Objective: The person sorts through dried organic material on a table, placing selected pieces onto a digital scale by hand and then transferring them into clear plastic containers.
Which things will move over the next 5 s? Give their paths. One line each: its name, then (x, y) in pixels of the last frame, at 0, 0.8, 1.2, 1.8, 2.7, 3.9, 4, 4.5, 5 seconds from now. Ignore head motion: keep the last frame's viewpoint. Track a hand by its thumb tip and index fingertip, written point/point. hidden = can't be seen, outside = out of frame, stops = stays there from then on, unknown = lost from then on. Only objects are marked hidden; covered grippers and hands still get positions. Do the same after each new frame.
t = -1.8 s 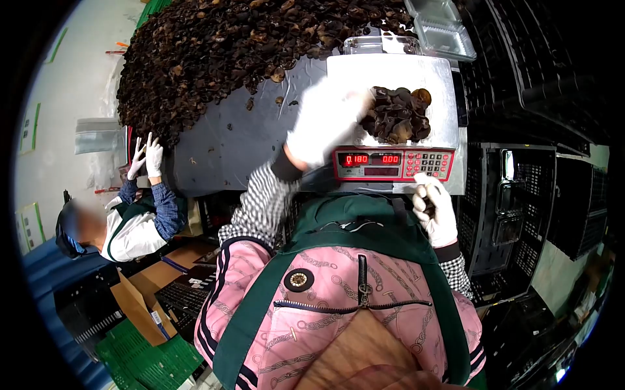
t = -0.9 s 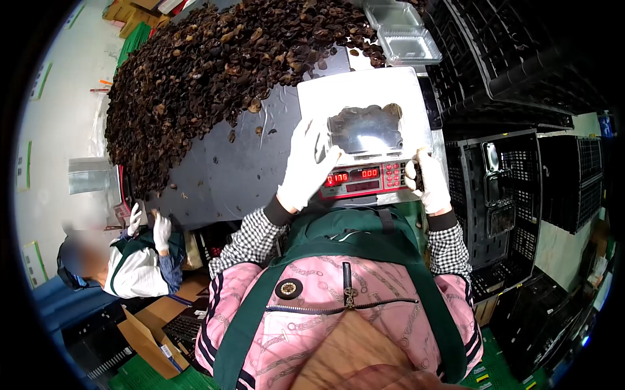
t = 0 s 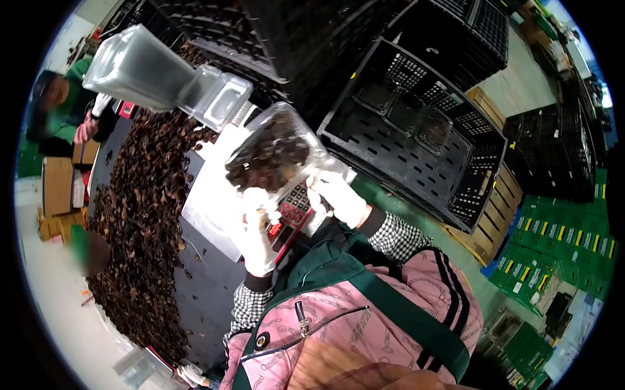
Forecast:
clear plastic clamshell container: (271, 154) (458, 152) (449, 143) (442, 157) hidden hidden hidden hidden hidden
clear plastic clamshell container: (221, 100) (220, 105) (219, 95) (231, 191) (221, 199) (231, 197) stops
left hand: (261, 210)/(246, 192) (224, 118)/(223, 115) (232, 112)/(223, 108) (247, 207)/(247, 198) (174, 255)/(157, 258) (168, 242)/(160, 236) (174, 247)/(164, 240) (188, 279)/(170, 272) (195, 271)/(189, 262)
right hand: (307, 178)/(305, 186) (460, 160)/(467, 167) (450, 153)/(455, 159) (365, 127)/(358, 124) (221, 246)/(199, 234) (207, 276)/(200, 270) (212, 274)/(206, 267) (212, 259)/(198, 253) (210, 260)/(212, 261)

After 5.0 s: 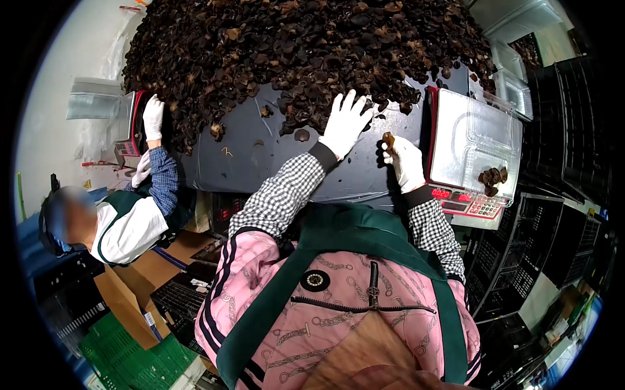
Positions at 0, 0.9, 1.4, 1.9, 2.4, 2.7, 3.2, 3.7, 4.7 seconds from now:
handful of dark dried mushrooms: hidden hidden (374, 162) (378, 140) (386, 140) (364, 143) (366, 140) (367, 150) (501, 178)
handful of dark dried mushrooms: hidden hidden hidden hidden (312, 125) (343, 142) (319, 146) (339, 155) (498, 183)
left hand: (359, 120)/(370, 109) (298, 139)/(300, 131) (335, 146)/(336, 121) (323, 156)/(329, 150) (318, 130)/(318, 113) (346, 141)/(339, 130) (324, 150)/(326, 138) (332, 160)/(340, 149) (492, 187)/(499, 160)
right hand: (393, 139)/(386, 139) (303, 192)/(295, 176) (372, 152)/(370, 144) (381, 147)/(382, 125) (386, 144)/(387, 128) (367, 149)/(366, 133) (373, 144)/(368, 124) (373, 148)/(370, 140) (512, 166)/(514, 155)

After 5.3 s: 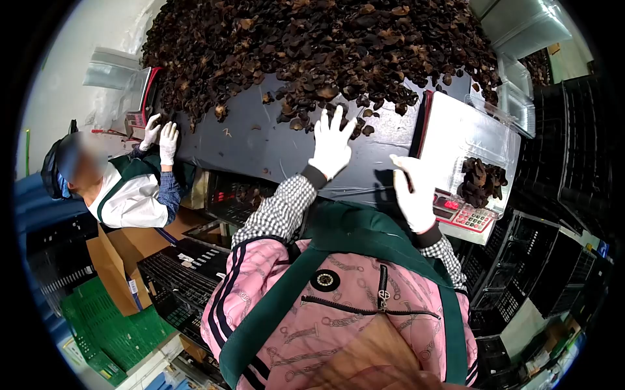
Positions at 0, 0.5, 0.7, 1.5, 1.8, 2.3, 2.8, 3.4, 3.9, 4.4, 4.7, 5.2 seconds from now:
handful of dark dried mushrooms: hidden (369, 130) (362, 121) (350, 150) (366, 152) (383, 178) (370, 145) (383, 163) (366, 155) (361, 117) (391, 123) (369, 127)
handful of dark dried mushrooms: hidden hidden hidden (336, 147) (312, 134) (290, 127) hidden hidden hidden (334, 147) (338, 144) (363, 158)
left hand: (345, 143)/(354, 122) (330, 184)/(340, 182) (323, 120)/(327, 113) (333, 147)/(335, 133) (309, 139)/(307, 131) (284, 134)/(294, 116) (319, 145)/(321, 135) (334, 132)/(333, 125) (339, 121)/(345, 107) (328, 153)/(332, 142) (339, 151)/(338, 140) (358, 169)/(365, 161)
right hand: (399, 173)/(399, 160) (370, 134)/(372, 124) (363, 118)/(368, 115) (348, 155)/(356, 151) (368, 159)/(372, 158) (389, 171)/(387, 168) (364, 146)/(376, 137) (377, 162)/(383, 150) (364, 152)/(367, 149) (356, 126)/(356, 118) (383, 119)/(385, 115) (369, 128)/(366, 122)

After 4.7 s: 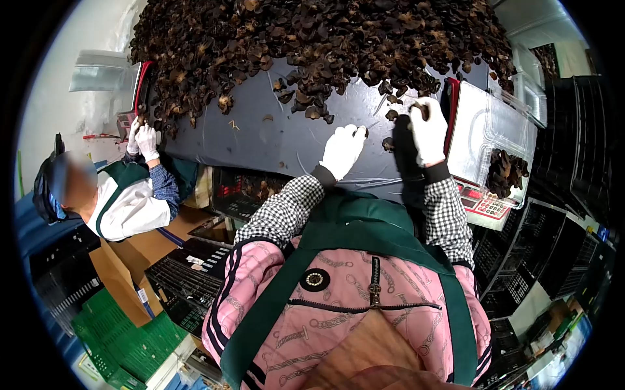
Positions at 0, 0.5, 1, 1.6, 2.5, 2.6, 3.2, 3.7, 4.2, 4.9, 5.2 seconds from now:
handful of dark dried mushrooms: (420, 112) (392, 115) (487, 171) (531, 185) hidden hidden hidden hidden hidden hidden hidden
handful of dark dried mushrooms: (361, 134) (389, 149) (388, 138) (515, 156) (513, 145) (511, 142) (504, 137) (499, 152) (499, 134) (539, 208) (534, 194)
left hand: (362, 141)/(361, 129) (384, 160)/(392, 152) (387, 141)/(393, 131) (518, 165)/(519, 152) (520, 152)/(518, 137) (518, 150)/(515, 134) (509, 145)/(508, 135) (505, 158)/(505, 142) (508, 138)/(502, 127) (534, 212)/(543, 200) (542, 209)/(549, 187)
right hand: (412, 108)/(414, 104) (392, 116)/(389, 110) (483, 174)/(487, 159) (537, 183)/(540, 176) (523, 136)/(523, 133) (525, 135)/(523, 135) (524, 190)/(528, 185) (526, 181)/(534, 167) (528, 177)/(530, 162) (546, 202)/(537, 185) (546, 196)/(540, 183)

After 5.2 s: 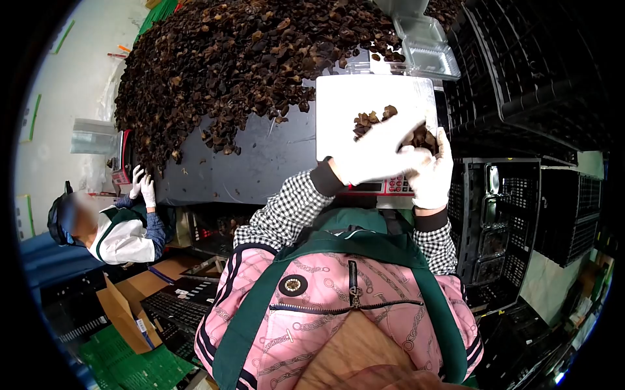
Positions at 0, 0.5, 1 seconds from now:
left hand: (417, 147)/(421, 119) (377, 113)/(381, 97) (352, 116)/(355, 103)

